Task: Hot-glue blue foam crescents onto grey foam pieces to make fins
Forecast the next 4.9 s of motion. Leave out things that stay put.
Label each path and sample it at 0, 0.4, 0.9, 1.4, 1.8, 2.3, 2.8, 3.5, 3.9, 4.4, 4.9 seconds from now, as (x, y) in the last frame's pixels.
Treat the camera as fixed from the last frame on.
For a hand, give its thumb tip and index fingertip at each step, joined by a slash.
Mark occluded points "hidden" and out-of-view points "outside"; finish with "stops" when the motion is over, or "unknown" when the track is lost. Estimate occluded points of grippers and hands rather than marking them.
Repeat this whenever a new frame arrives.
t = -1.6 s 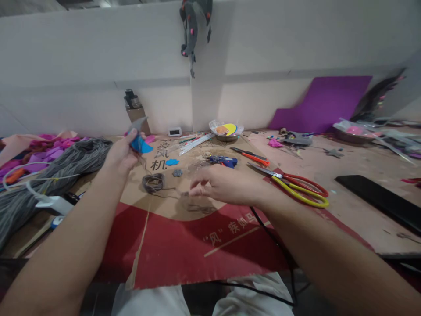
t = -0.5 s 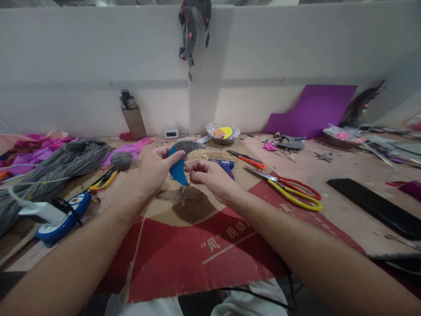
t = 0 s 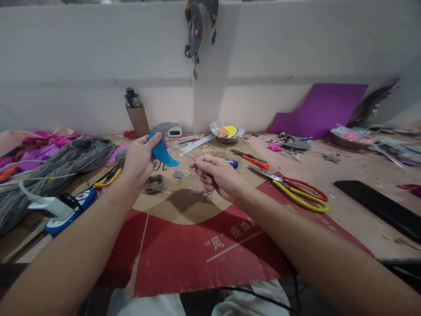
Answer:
blue foam crescent partly wrapped in grey yarn: (157, 140) (165, 146) (179, 157) (187, 161) (183, 158) (157, 138) (145, 131) (118, 124) (115, 125) (131, 124) (152, 136)
grey yarn strand: (195, 164) (192, 173) (196, 174) (201, 175) (199, 180) (188, 194) (189, 189) (190, 176) (215, 140) (193, 204) (186, 197)
left hand: (162, 134)/(162, 137) (173, 138)/(172, 143) (189, 153)/(186, 157) (195, 155)/(196, 161) (194, 160)/(191, 160) (161, 133)/(160, 135) (147, 126)/(145, 132) (117, 116)/(117, 117) (111, 122)/(116, 124) (132, 123)/(132, 123) (160, 133)/(158, 135)
right hand: (194, 161)/(193, 168) (191, 173)/(195, 179) (195, 158)/(198, 161) (200, 155)/(204, 163) (195, 159)/(197, 164) (185, 188)/(186, 201) (184, 183)/(185, 211) (199, 165)/(190, 188) (264, 145)/(235, 156) (199, 183)/(202, 202) (191, 172)/(190, 174)

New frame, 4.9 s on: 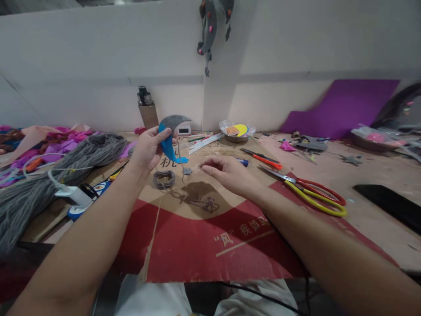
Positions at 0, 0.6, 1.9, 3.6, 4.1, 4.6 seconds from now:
blue foam crescent partly wrapped in grey yarn: (165, 132) (189, 149) (185, 142) (189, 145) stops
blue hot glue gun: (243, 162) (243, 162) (236, 160) (218, 153) stops
grey yarn strand: (197, 191) (209, 193) (207, 200) stops
left hand: (173, 128)/(170, 131) (201, 147)/(196, 149) (187, 146)/(187, 142) (191, 147)/(191, 148) stops
right hand: (202, 167)/(200, 170) (201, 166)/(198, 168) (233, 169)/(237, 167) (215, 165)/(213, 154) (215, 166)/(214, 156) (215, 165)/(215, 158)

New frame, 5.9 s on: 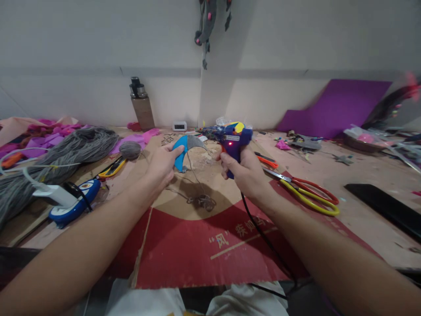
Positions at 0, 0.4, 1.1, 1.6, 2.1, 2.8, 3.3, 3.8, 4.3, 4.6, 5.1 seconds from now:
blue foam crescent partly wrapped in grey yarn: (184, 142) (186, 141) (187, 141) (198, 150) (204, 156) (209, 153) (208, 154) (206, 156) (206, 157) (204, 156) (186, 139)
blue hot glue gun: (232, 138) (240, 154) (259, 162) (259, 162) (259, 162) (259, 162) (259, 162) (259, 162) (259, 162) (259, 162) (245, 160)
grey yarn strand: (205, 202) (205, 202) (205, 189) (212, 180) (217, 179) (224, 174) (219, 178) (218, 179) (218, 179) (217, 178) (201, 180)
left hand: (186, 145)/(187, 145) (187, 145)/(189, 144) (189, 144)/(190, 144) (200, 154)/(201, 155) (207, 159)/(206, 161) (212, 158)/(211, 157) (210, 165)/(206, 160) (205, 165)/(200, 166) (209, 166)/(205, 163) (204, 164)/(198, 165) (188, 147)/(184, 146)
right hand: (222, 152)/(222, 151) (235, 160)/(240, 163) (197, 160)/(196, 163) (208, 154)/(205, 158) (212, 153)/(214, 154) (216, 148)/(221, 149) (214, 150)/(219, 151) (212, 154)/(216, 154) (212, 154)/(216, 154) (211, 155)/(214, 154) (215, 156)/(223, 169)

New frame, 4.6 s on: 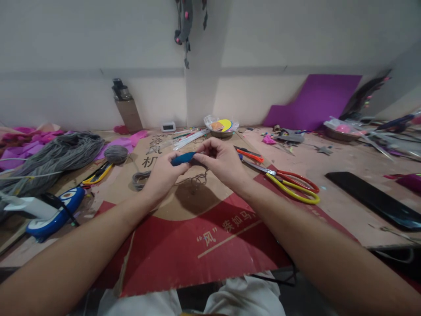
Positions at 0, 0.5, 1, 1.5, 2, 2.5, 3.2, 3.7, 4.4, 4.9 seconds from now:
blue foam crescent partly wrapped in grey yarn: (189, 157) (171, 141) (165, 136) (167, 141) (168, 142) stops
blue hot glue gun: (240, 157) (231, 157) (225, 157) (210, 133) (201, 144) (201, 145) (203, 144) (206, 142) stops
grey yarn strand: (199, 178) (182, 182) stops
left hand: (189, 165)/(184, 166) (172, 149)/(169, 148) (166, 144)/(160, 138) (170, 149)/(166, 147) (169, 151)/(167, 149) stops
right hand: (195, 156)/(198, 154) (200, 156)/(208, 168) (227, 165)/(231, 162) (203, 152)/(207, 140) (198, 161)/(198, 154) (199, 161)/(199, 152) (200, 160)/(199, 150) (203, 157)/(201, 144) stops

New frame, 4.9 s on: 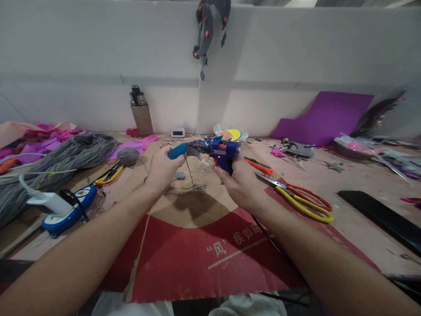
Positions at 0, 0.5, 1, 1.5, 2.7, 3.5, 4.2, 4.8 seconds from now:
blue foam crescent partly wrapped in grey yarn: (184, 148) (183, 148) (185, 149) (187, 151) (200, 162) (205, 165) (207, 165) (205, 168)
blue hot glue gun: (222, 150) (220, 152) (224, 148) (234, 147) hidden hidden hidden hidden
grey yarn strand: (199, 187) (199, 187) (199, 187) (199, 187) (215, 183) (218, 183) (221, 185) (217, 184)
left hand: (183, 157)/(181, 155) (183, 156)/(181, 154) (184, 157)/(183, 155) (189, 158)/(184, 158) (199, 170)/(196, 168) (203, 173)/(197, 172) (205, 172)/(199, 170) (201, 170)/(204, 170)
right hand: (216, 165)/(215, 153) (213, 167)/(213, 155) (217, 163)/(216, 150) (225, 157)/(228, 154) (214, 157)/(210, 161) (218, 155)/(217, 160) (217, 156)/(219, 160) (213, 162)/(216, 165)

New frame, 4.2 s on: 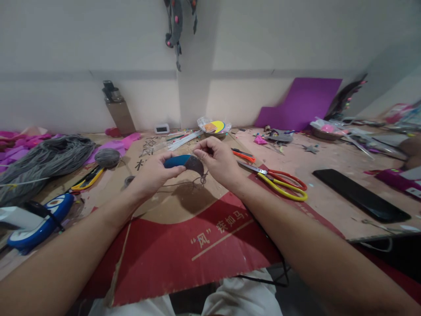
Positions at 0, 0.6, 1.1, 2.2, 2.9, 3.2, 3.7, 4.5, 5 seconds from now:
blue foam crescent partly wrapped in grey yarn: (186, 161) (182, 164) (178, 170) (185, 166) (186, 164) (186, 158) stops
grey yarn strand: (201, 179) (195, 179) (194, 180) (187, 192) stops
left hand: (185, 168)/(180, 167) (179, 166)/(182, 166) (178, 173)/(180, 170) (178, 181)/(184, 168) (184, 172)/(182, 171) (171, 148)/(173, 150) (182, 163)/(181, 164) (182, 164)/(184, 164) (171, 158)/(171, 162)
right hand: (195, 151)/(198, 154) (190, 157)/(193, 159) (186, 169)/(190, 172) (186, 172)/(181, 172) (185, 172)/(180, 171) (189, 166)/(192, 166) (189, 167)/(187, 164) (189, 161)/(186, 161) (188, 167)/(189, 164)

